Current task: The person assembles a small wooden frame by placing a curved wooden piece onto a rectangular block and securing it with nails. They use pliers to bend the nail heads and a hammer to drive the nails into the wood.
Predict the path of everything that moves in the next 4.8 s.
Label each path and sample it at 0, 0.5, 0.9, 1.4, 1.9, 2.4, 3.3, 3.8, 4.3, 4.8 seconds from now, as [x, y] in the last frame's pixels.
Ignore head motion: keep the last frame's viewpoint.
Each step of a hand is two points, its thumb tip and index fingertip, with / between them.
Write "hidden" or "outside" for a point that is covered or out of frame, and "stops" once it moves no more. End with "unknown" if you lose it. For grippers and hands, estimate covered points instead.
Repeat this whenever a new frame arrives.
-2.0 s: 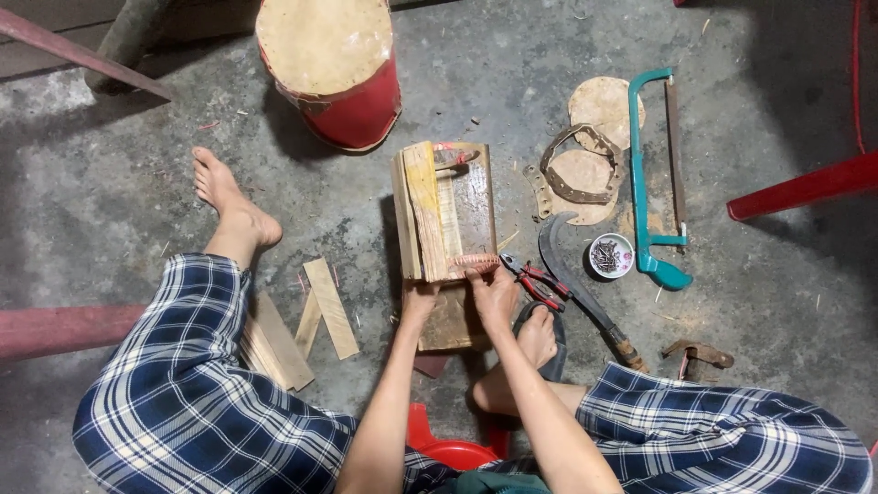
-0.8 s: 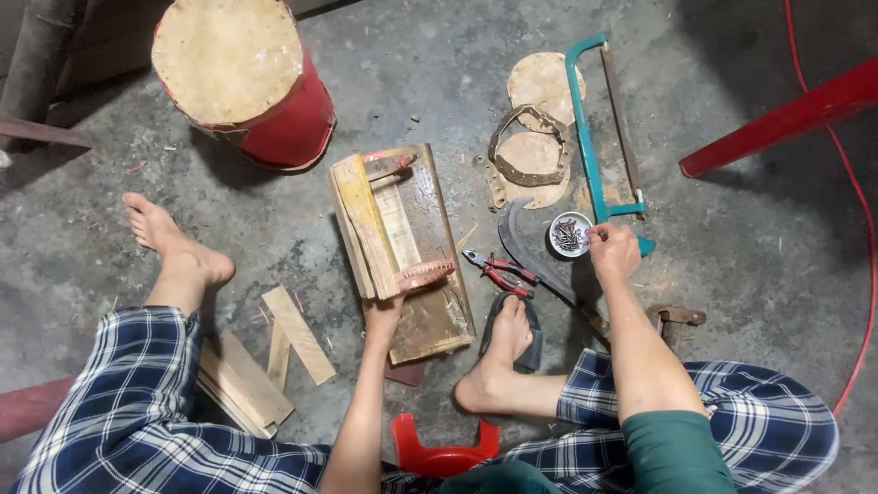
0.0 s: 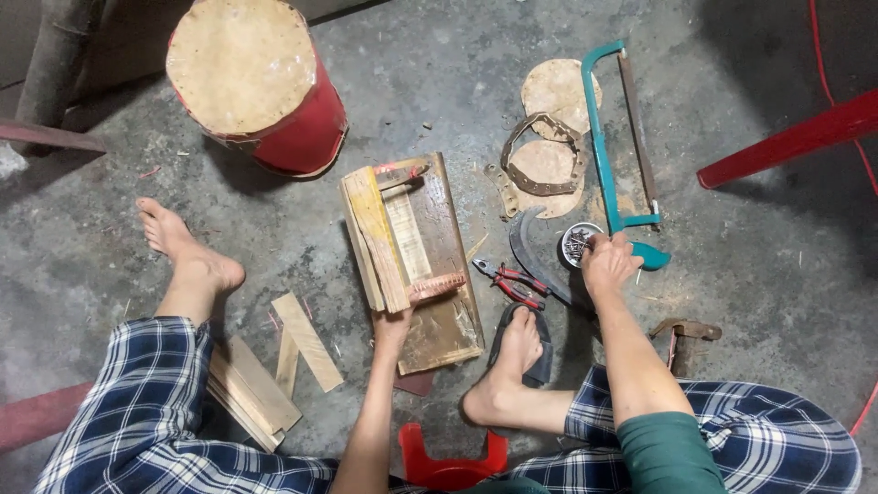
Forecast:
left hand: [422, 299]/[399, 283] [424, 301]/[402, 286] [423, 301]/[403, 285] [425, 299]/[402, 285] [423, 312]/[406, 300] [430, 294]/[407, 279] [436, 287]/[397, 269] [425, 289]/[389, 272] [423, 289]/[385, 269] [427, 290]/[381, 270]
right hand: [586, 249]/[591, 244] [585, 250]/[592, 247] [585, 250]/[598, 248] [576, 228]/[580, 221] [557, 222]/[559, 223] [527, 223]/[527, 219] [438, 304]/[434, 302] [438, 295]/[441, 296] stops

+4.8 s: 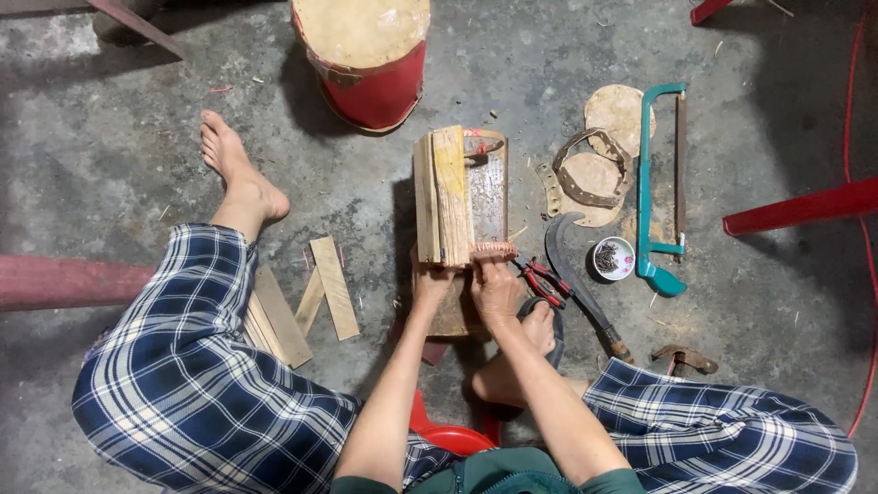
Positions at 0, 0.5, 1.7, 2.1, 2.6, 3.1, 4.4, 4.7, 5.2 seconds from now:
red-handled pliers: [540, 279] [540, 279] [540, 279] [540, 279] [540, 279] [540, 279] [546, 269] [507, 311] [484, 288]
left hand: [464, 260]/[424, 233] [457, 275]/[455, 277] [466, 272]/[464, 281] [465, 273]/[464, 281] [465, 275]/[466, 279] stops
right hand: [473, 264]/[476, 264] [475, 266]/[476, 263] [474, 268]/[472, 266] [475, 272]/[475, 260] [478, 274]/[475, 262] [518, 284]/[515, 272] [547, 285]/[531, 293] [506, 347]/[525, 327] [487, 312]/[507, 304]

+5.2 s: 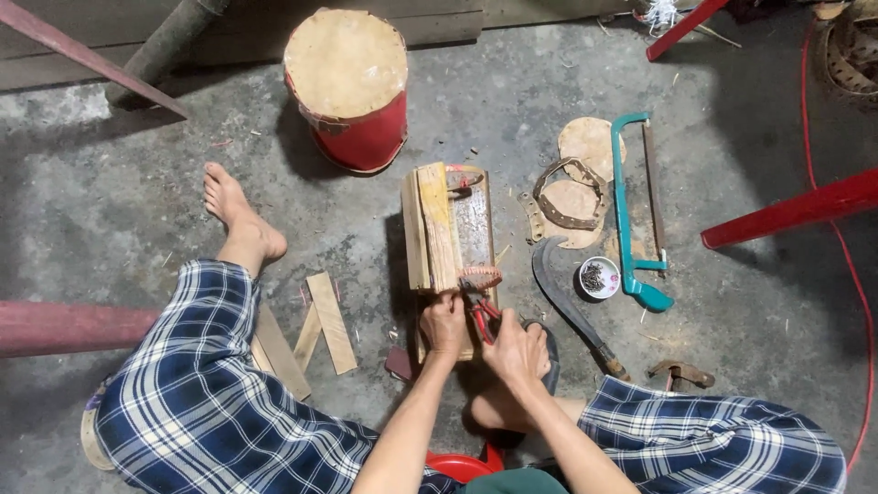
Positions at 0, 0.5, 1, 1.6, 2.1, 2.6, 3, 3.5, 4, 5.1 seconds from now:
left hand: [458, 297]/[458, 295] [457, 298]/[459, 296] [457, 298]/[458, 306] [459, 297]/[459, 300] [462, 297]/[462, 298] [463, 297]/[461, 297] [459, 300]/[462, 293] [458, 300]/[460, 294] [458, 299]/[460, 297] [431, 293]/[406, 252]

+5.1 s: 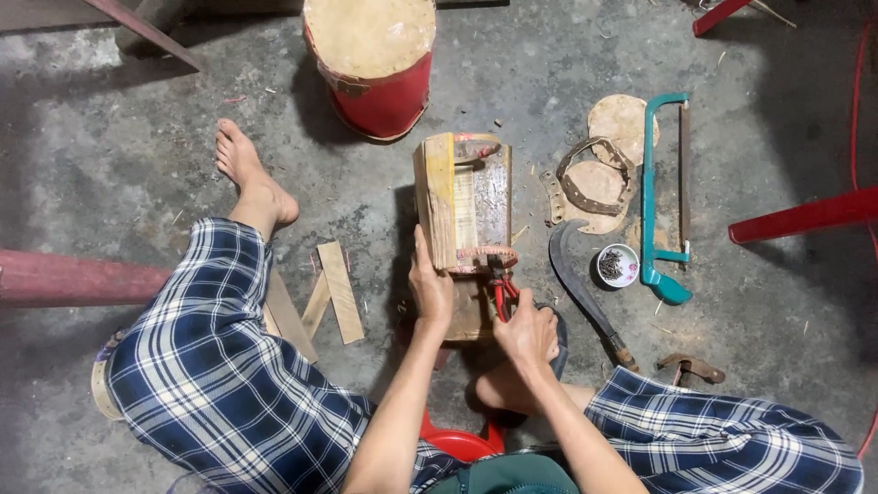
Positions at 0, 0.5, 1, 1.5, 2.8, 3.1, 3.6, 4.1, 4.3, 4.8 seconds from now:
wooden slat frame with two hoops: [451, 202] [468, 203] [467, 202] [469, 204] [470, 203] [469, 202] [468, 204] stops
red-handled pliers: [501, 287] [504, 286] [508, 287] [491, 293] [505, 290] [501, 287] [502, 290] [544, 315] [565, 284] [538, 280]
left hand: [442, 271]/[419, 227] [450, 276]/[433, 215] [450, 273]/[430, 215] [452, 275]/[432, 216] [449, 274]/[432, 218] [446, 273]/[430, 219] [449, 272]/[431, 215] [444, 273]/[426, 221] [446, 275]/[421, 228] [445, 268]/[437, 246]
right hand: [496, 311]/[515, 306] [498, 308]/[520, 303] [500, 303]/[521, 301] [489, 318]/[510, 314] [486, 308]/[521, 311] [484, 306]/[521, 309] [483, 307]/[518, 308] [537, 344]/[565, 337] [547, 308]/[577, 314] [534, 252]/[550, 246]

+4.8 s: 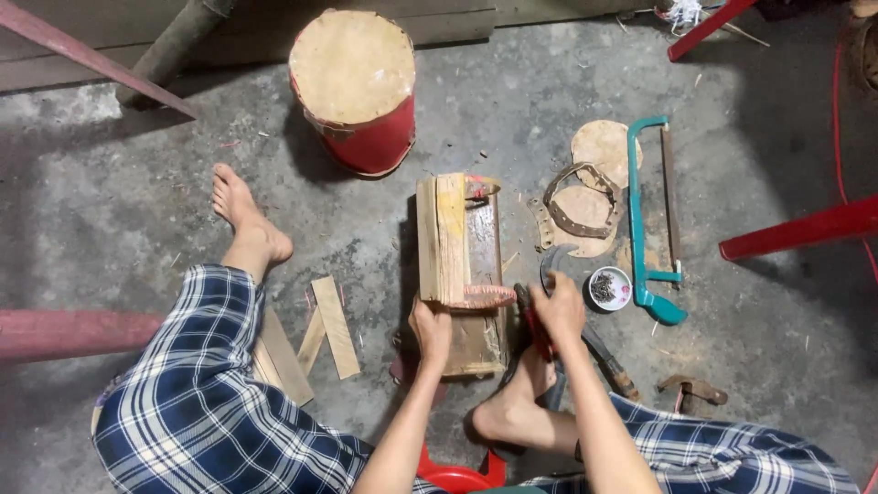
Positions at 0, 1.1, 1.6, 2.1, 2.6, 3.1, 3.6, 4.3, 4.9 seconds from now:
wooden slat frame with two hoops: [454, 240] [415, 188] [472, 200] [498, 214] [486, 240] [492, 240] [497, 236] [522, 249] [510, 241]
red-handled pliers: [531, 318] [554, 325] stops
left hand: [441, 305]/[432, 283] [418, 257]/[420, 262] [468, 289]/[453, 287] [476, 298]/[465, 284] [442, 330]/[436, 278] [457, 321]/[447, 282] [449, 317]/[428, 274] [398, 267]/[425, 275] [443, 299]/[440, 263]
right hand: [529, 286]/[545, 278] [463, 193]/[470, 182] [535, 221]/[543, 210] [555, 239]/[566, 222] [644, 213]/[649, 164] [625, 207]/[634, 189] [628, 217]/[641, 220] [651, 241]/[672, 252] [630, 240]/[650, 251]

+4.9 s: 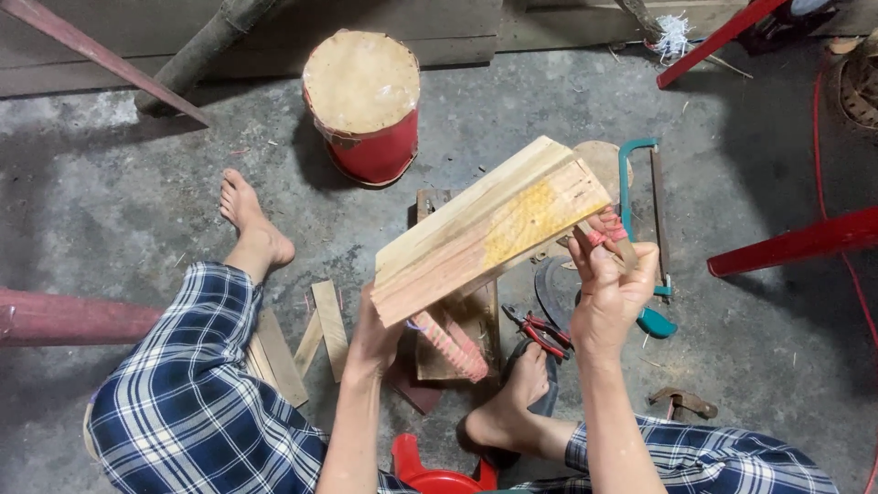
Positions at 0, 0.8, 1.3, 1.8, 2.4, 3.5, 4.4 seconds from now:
wooden slat frame with two hoops: [491, 240] [468, 241] [467, 247] [493, 235] [464, 243] stops
left hand: [427, 295]/[426, 261] [400, 307]/[374, 270] [388, 274]/[383, 244] [403, 207]/[401, 189] [455, 304]/[446, 288] [442, 306]/[437, 290] [404, 242]/[385, 193]
right hand: [601, 241]/[619, 252] [570, 258]/[593, 256] [548, 257]/[558, 250] [514, 284]/[524, 274] [464, 303]/[476, 291] [482, 300]/[494, 294] [488, 299]/[492, 297]

